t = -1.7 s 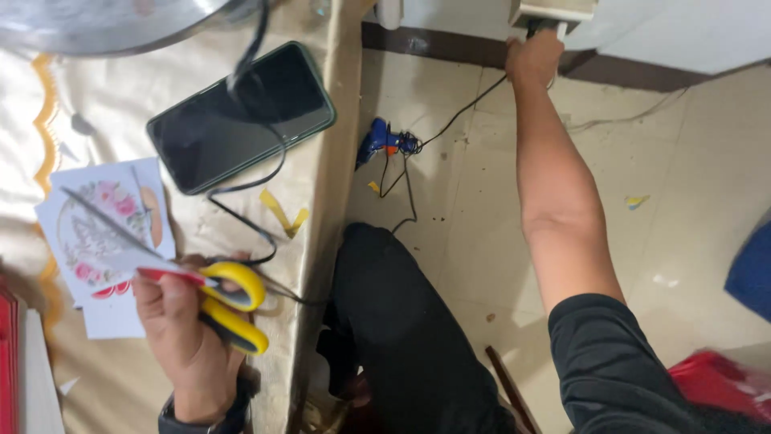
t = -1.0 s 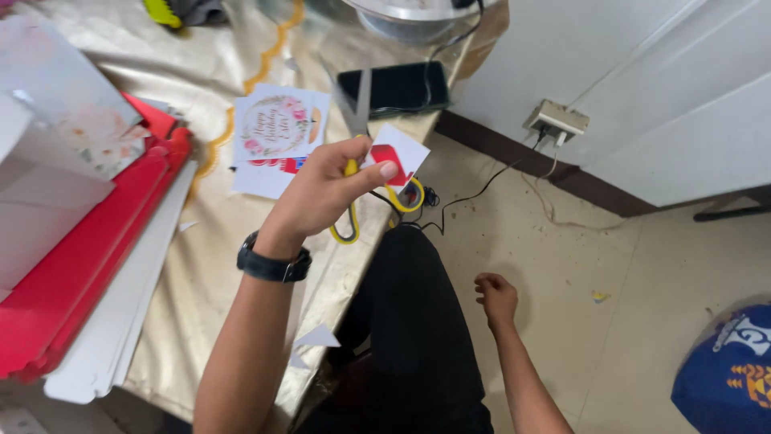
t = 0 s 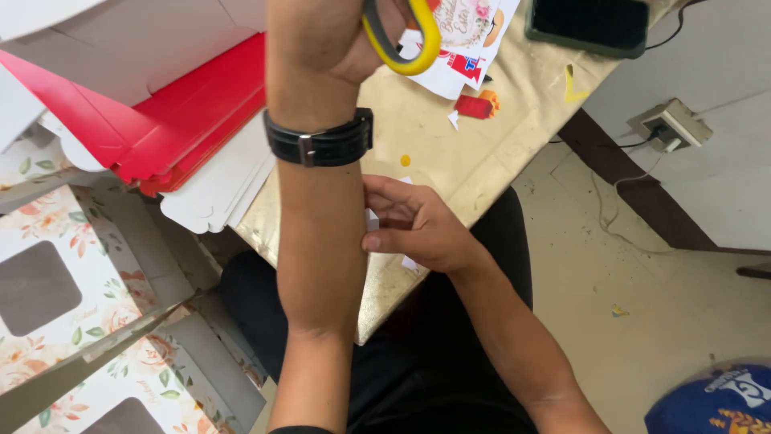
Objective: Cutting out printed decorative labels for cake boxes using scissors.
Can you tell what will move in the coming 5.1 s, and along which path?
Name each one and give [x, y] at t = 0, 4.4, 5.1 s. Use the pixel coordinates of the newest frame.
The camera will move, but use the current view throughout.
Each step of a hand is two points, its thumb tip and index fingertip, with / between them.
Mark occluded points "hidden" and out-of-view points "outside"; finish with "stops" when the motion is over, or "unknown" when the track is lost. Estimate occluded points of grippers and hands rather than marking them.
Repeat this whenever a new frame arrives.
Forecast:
yellow-handled scissors: [400, 27] hidden [575, 35]
white paper with red printed label: [426, 7] hidden [740, 28]
triangular white paper scrap: [410, 260] [365, 228] [365, 228]
right hand: [367, 238]/[348, 172] [405, 258]/[397, 214] [499, 154]/[448, 105]

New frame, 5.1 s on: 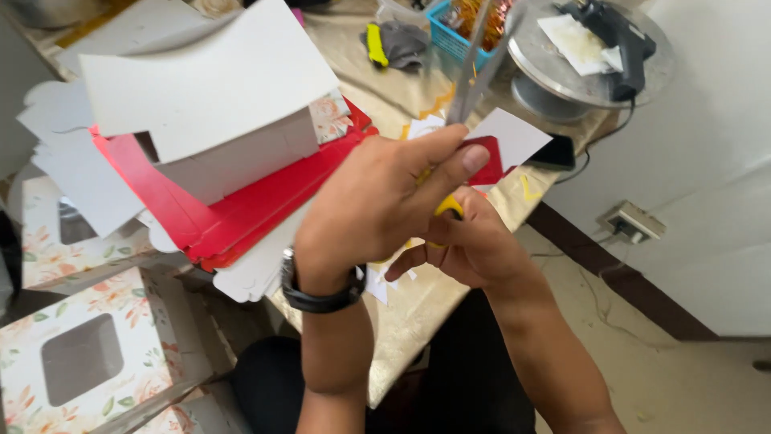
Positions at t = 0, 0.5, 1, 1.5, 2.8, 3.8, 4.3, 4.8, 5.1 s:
yellow-handled scissors: [448, 151] [298, 135] [352, 166] [502, 302] [560, 285] [574, 298] [573, 302] stops
white paper with red printed label: [500, 147] [336, 116] [387, 157] [440, 155] [576, 201] [570, 218] [574, 227] stops
left hand: [473, 160]/[453, 170] [328, 116]/[321, 145] [375, 162]/[358, 170] [424, 159]/[430, 152] [562, 209]/[549, 207] [579, 251]/[580, 236] [584, 256]/[585, 241] stops
right hand: [426, 213]/[397, 189] [311, 238]/[335, 173] [368, 235]/[392, 162] [499, 374]/[467, 291] [567, 389]/[511, 280] [591, 413]/[544, 292] [594, 420]/[538, 307] [586, 421]/[535, 319] [591, 406]/[554, 299]

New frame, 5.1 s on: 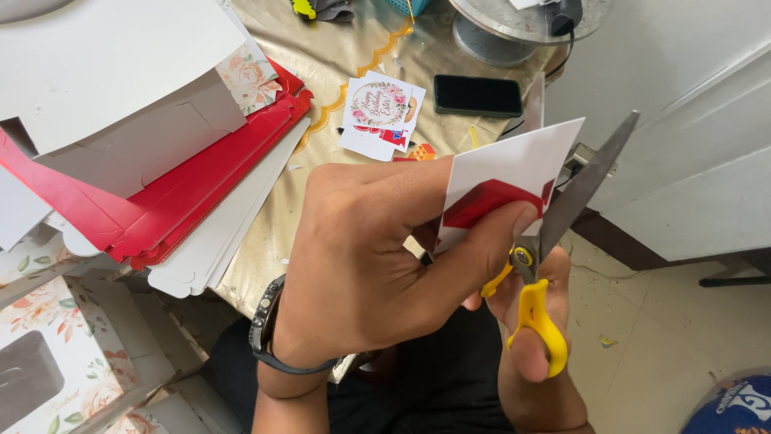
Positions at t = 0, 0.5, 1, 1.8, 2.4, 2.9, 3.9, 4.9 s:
yellow-handled scissors: [525, 257] [529, 266] [527, 265] [515, 253] [474, 213] [362, 306] [353, 313] [350, 314]
white paper with red printed label: [506, 184] [500, 201] [497, 201] [479, 188] [425, 155] [282, 285] [296, 283] [305, 297]
left hand: [522, 215]/[523, 197] [519, 226]/[524, 207] [516, 224]/[521, 205] [495, 212]/[501, 202] [447, 177]/[432, 181] [300, 286]/[305, 276] [301, 294]/[304, 297] [316, 307]/[322, 309]
right hand: [557, 356]/[511, 255] [555, 368]/[493, 256] [554, 372]/[510, 262] [541, 361]/[489, 281] [482, 302]/[444, 251] [370, 344]/[368, 337] [367, 355]/[360, 337] [369, 350]/[358, 335]

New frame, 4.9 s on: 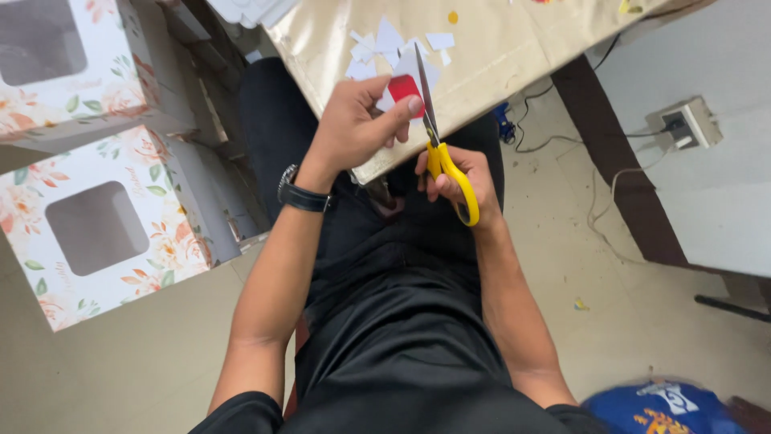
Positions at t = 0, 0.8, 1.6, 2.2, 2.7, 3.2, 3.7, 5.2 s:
left hand: [417, 101]/[416, 110] [414, 112]/[415, 122] [414, 115]/[415, 126] [415, 114]/[415, 125] [415, 114]/[415, 123] [416, 106]/[413, 117] [409, 96]/[403, 109] [412, 95]/[401, 114]
right hand: [440, 180]/[421, 168] [447, 192]/[417, 172] [449, 194]/[419, 172] [442, 194]/[420, 175] [445, 192]/[420, 173] [438, 187]/[423, 169] [438, 185]/[423, 167] [433, 182]/[427, 170]

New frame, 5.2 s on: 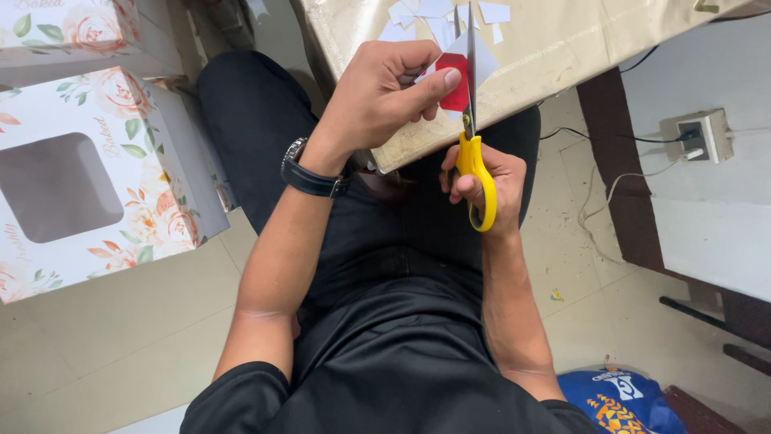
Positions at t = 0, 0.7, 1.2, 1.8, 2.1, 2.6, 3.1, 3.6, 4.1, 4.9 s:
yellow-handled scissors: [469, 124] [476, 127] [477, 129] [481, 129] [481, 129] [481, 128] [483, 122] [480, 132] [477, 138] [487, 126]
white paper with red printed label: [457, 77] [466, 88] [469, 93] [472, 95] [472, 95] [471, 96] [470, 93] [462, 106] [460, 115] [473, 96]
left hand: [455, 77]/[435, 97] [463, 87]/[452, 102] [465, 95]/[452, 106] [469, 97]/[457, 108] [469, 99]/[455, 109] [469, 99]/[453, 109] [463, 75]/[461, 85] [461, 88]/[452, 93] [459, 97]/[447, 102] [464, 92]/[454, 85]
right hand: [461, 182]/[448, 164] [478, 183]/[448, 158] [489, 185]/[448, 157] [498, 189]/[448, 157] [495, 185]/[449, 159] [488, 185]/[452, 159] [488, 185]/[456, 160] [484, 192]/[459, 170] [488, 198]/[457, 175] [490, 191]/[456, 164]

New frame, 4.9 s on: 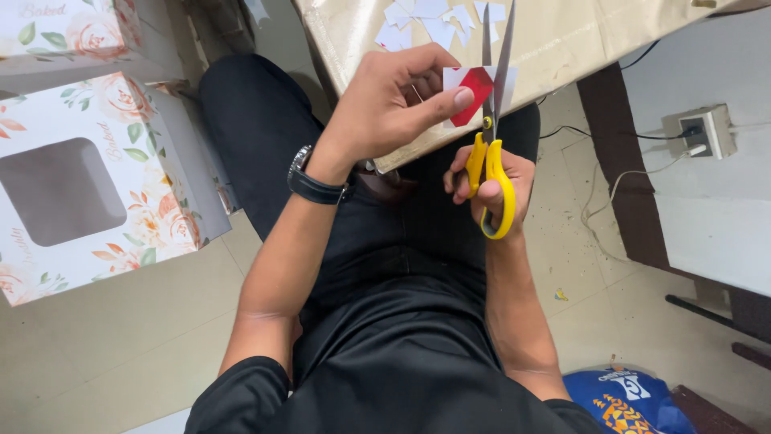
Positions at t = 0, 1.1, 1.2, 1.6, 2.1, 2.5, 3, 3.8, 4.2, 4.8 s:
yellow-handled scissors: [489, 124] [469, 121] [469, 121] [472, 126] [473, 124] [474, 128] [470, 130] [480, 137] [473, 135] [472, 137]
white paper with red printed label: [475, 94] [453, 80] [453, 80] [454, 86] [453, 88] [452, 94] [450, 95] [438, 66] [439, 79] [439, 83]
left hand: [465, 90]/[456, 84] [448, 66]/[448, 74] [449, 66]/[448, 74] [452, 70]/[446, 84] [454, 73]/[444, 87] [456, 77]/[443, 94] [453, 79]/[437, 96] [450, 69]/[445, 75] [454, 84]/[450, 84] [454, 87]/[449, 92]
right hand: [492, 189]/[459, 163] [473, 183]/[446, 159] [473, 182]/[447, 161] [482, 188]/[448, 164] [484, 185]/[450, 165] [484, 189]/[451, 167] [470, 185]/[453, 171] [477, 194]/[461, 172] [477, 199]/[454, 173] [478, 201]/[454, 172]

